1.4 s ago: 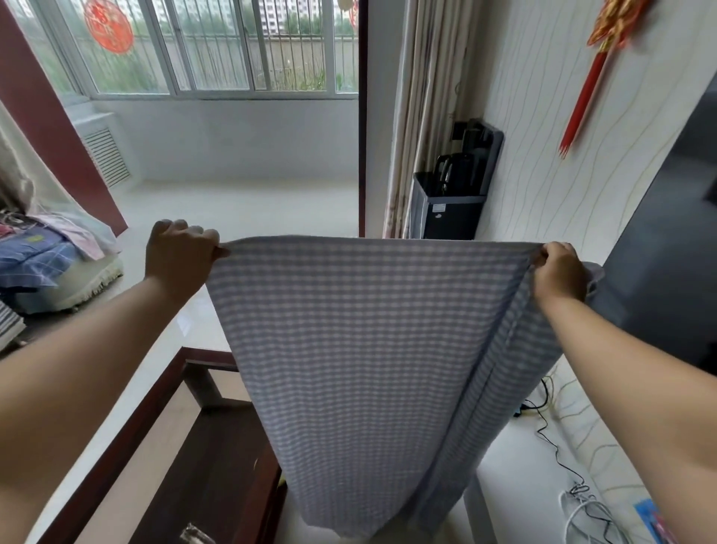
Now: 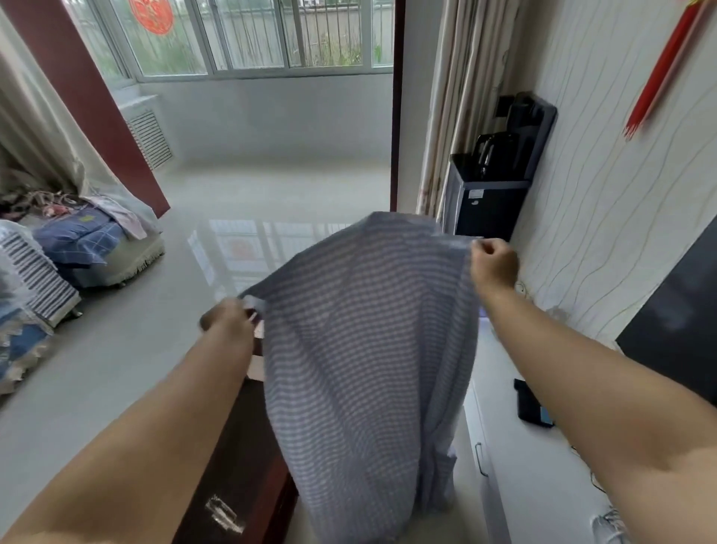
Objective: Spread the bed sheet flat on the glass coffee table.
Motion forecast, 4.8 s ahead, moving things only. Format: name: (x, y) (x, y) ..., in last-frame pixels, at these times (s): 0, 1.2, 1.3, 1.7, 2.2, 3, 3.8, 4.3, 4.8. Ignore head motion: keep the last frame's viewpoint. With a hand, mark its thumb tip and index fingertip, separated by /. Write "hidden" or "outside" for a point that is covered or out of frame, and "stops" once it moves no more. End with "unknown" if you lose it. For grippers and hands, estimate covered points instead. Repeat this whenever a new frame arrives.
blue checkered bed sheet: (370, 365) (346, 467) (348, 469) (343, 477) (350, 472) (357, 467) (367, 434) (381, 419) (408, 415)
left hand: (253, 303)/(252, 302) (330, 351)/(329, 323) (331, 358)/(330, 325) (330, 367)/(330, 324) (330, 368)/(332, 323) (352, 353)/(332, 315) (330, 411)/(299, 378) (287, 445)/(283, 410) (286, 428)/(298, 418)
right hand: (468, 245)/(464, 250) (346, 351)/(352, 353) (345, 353)/(352, 353) (349, 361)/(349, 351) (342, 363)/(346, 357) (383, 338)/(376, 333) (405, 287)/(401, 288) (440, 271)/(436, 273) (499, 280)/(489, 271)

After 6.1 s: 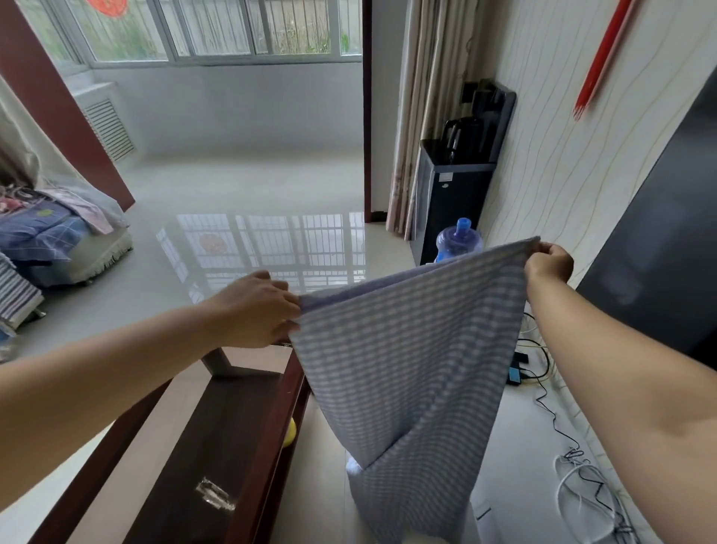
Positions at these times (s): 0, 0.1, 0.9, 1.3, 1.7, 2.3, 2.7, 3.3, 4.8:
blue checkered bed sheet: (417, 381) (409, 368) (361, 327) (400, 341) (385, 340) (330, 329) (317, 302) (338, 210) (145, 412)
left hand: (303, 323)/(304, 319) (296, 289)/(291, 282) (307, 188)/(300, 182) (260, 230)/(243, 221) (278, 237)/(265, 230) (218, 214)/(207, 212) (217, 187)/(212, 188) (265, 158)/(254, 127) outside
right hand: (537, 260)/(529, 244) (533, 254)/(523, 239) (532, 278)/(530, 267) (510, 237)/(502, 236) (537, 234)/(533, 225) (470, 219)/(464, 224) (444, 205)/(436, 200) (416, 131)/(409, 125) (184, 467)/(183, 475)

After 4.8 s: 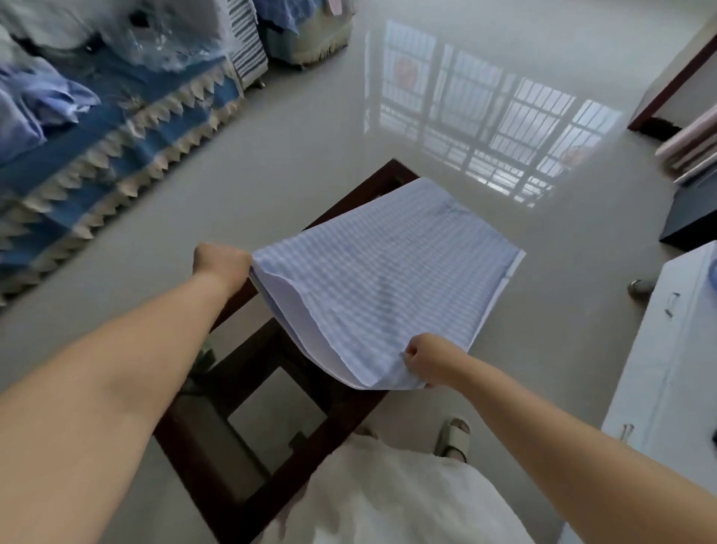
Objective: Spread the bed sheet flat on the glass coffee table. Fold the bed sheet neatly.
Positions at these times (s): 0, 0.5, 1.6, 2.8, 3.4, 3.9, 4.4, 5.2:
blue checkered bed sheet: (387, 275) (337, 330) (317, 354) (353, 344) (341, 349) (312, 376) (313, 373) (321, 372)
left hand: (225, 265)/(235, 270) (165, 374)/(180, 350) (235, 390)/(231, 373) (423, 373)/(414, 362) (376, 379)/(384, 365) (318, 412)/(312, 394) (370, 358)/(374, 356) (372, 361)/(374, 381)
right hand: (408, 357)/(406, 366) (340, 437)/(326, 447) (342, 392)/(345, 395) (436, 335)/(440, 339) (412, 357)/(417, 355) (413, 369)/(423, 369) (431, 345)/(441, 338) (460, 358)/(467, 366)

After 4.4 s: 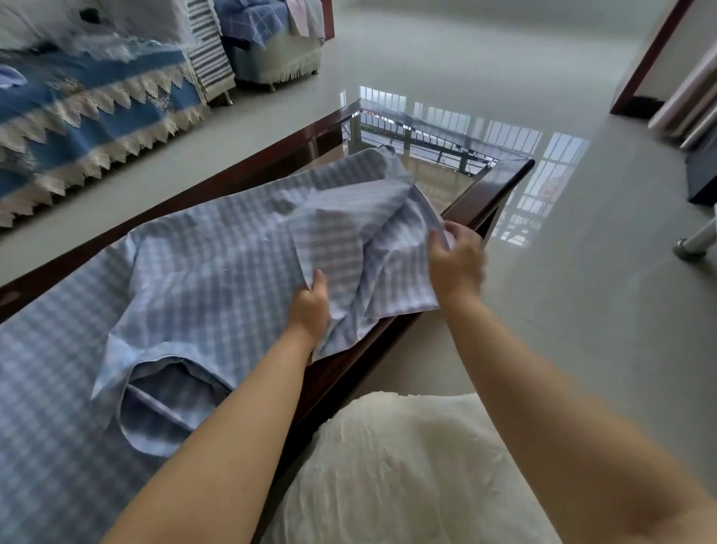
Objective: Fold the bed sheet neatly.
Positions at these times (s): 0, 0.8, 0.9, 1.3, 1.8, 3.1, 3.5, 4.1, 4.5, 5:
blue checkered bed sheet: (213, 297) (229, 297) (228, 298) (232, 297) (238, 295) (254, 296) (253, 292) (269, 261) stops
left hand: (321, 267)/(332, 277) (326, 277)/(332, 312) (327, 277)/(332, 313) (329, 278)/(336, 315) (334, 279)/(332, 316) (429, 322)/(451, 283) (409, 290)/(397, 261) (355, 207)/(353, 199) stops
right hand: (429, 241)/(444, 236) (481, 276)/(495, 291) (468, 282)/(483, 293) (486, 246)/(483, 254) (490, 197)/(484, 208) (484, 282)/(463, 290) (501, 288)/(513, 304) (399, 165)/(400, 166) (391, 154)/(393, 154) (402, 136)/(403, 139)

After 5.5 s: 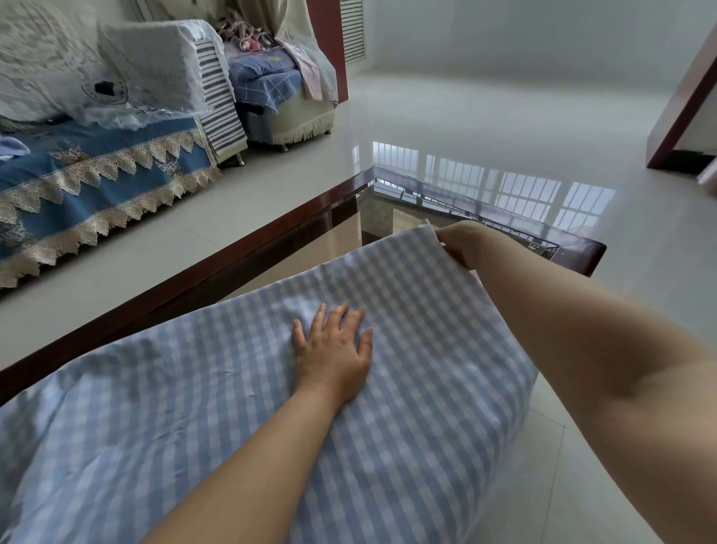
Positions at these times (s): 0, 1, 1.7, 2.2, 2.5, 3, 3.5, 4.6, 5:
blue checkered bed sheet: (255, 398) (259, 394) (261, 396) (257, 405) (259, 394) (260, 391) (250, 394) (307, 447) (299, 468)
left hand: (367, 324)/(359, 301) (369, 326)/(361, 304) (368, 325)/(360, 304) (369, 327)/(362, 307) (368, 326)/(361, 304) (369, 326)/(361, 303) (363, 324)/(353, 305) (427, 423)/(407, 371) (421, 426)/(410, 404)
right hand: (414, 228)/(426, 257) (432, 272)/(432, 286) (421, 214)/(416, 215) (425, 283)/(422, 282) (481, 184)/(475, 176) (418, 259)/(413, 236) (446, 291)/(478, 262) (549, 400)/(511, 421) (616, 336)/(586, 328)

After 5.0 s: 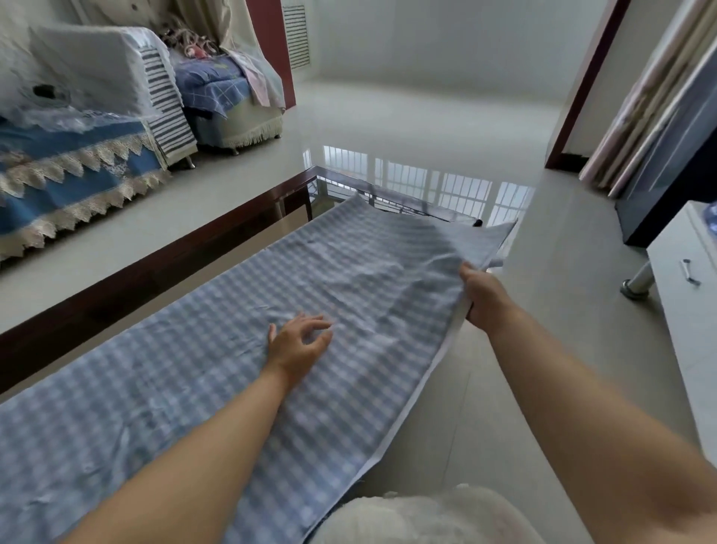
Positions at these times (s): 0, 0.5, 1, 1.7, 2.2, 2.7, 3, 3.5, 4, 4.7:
blue checkered bed sheet: (258, 365) (112, 509) outside outside (135, 469) (161, 449) (136, 478) outside outside outside
left hand: (338, 328)/(334, 322) outside/(80, 403) outside outside/(60, 523) (195, 418)/(173, 392) (147, 420)/(110, 439) (162, 427)/(167, 436) outside outside outside
right hand: (456, 266)/(442, 264) (109, 444)/(91, 432) outside (227, 410)/(241, 421) (326, 257)/(333, 247) (255, 375)/(268, 340) (126, 543)/(193, 431) outside outside outside

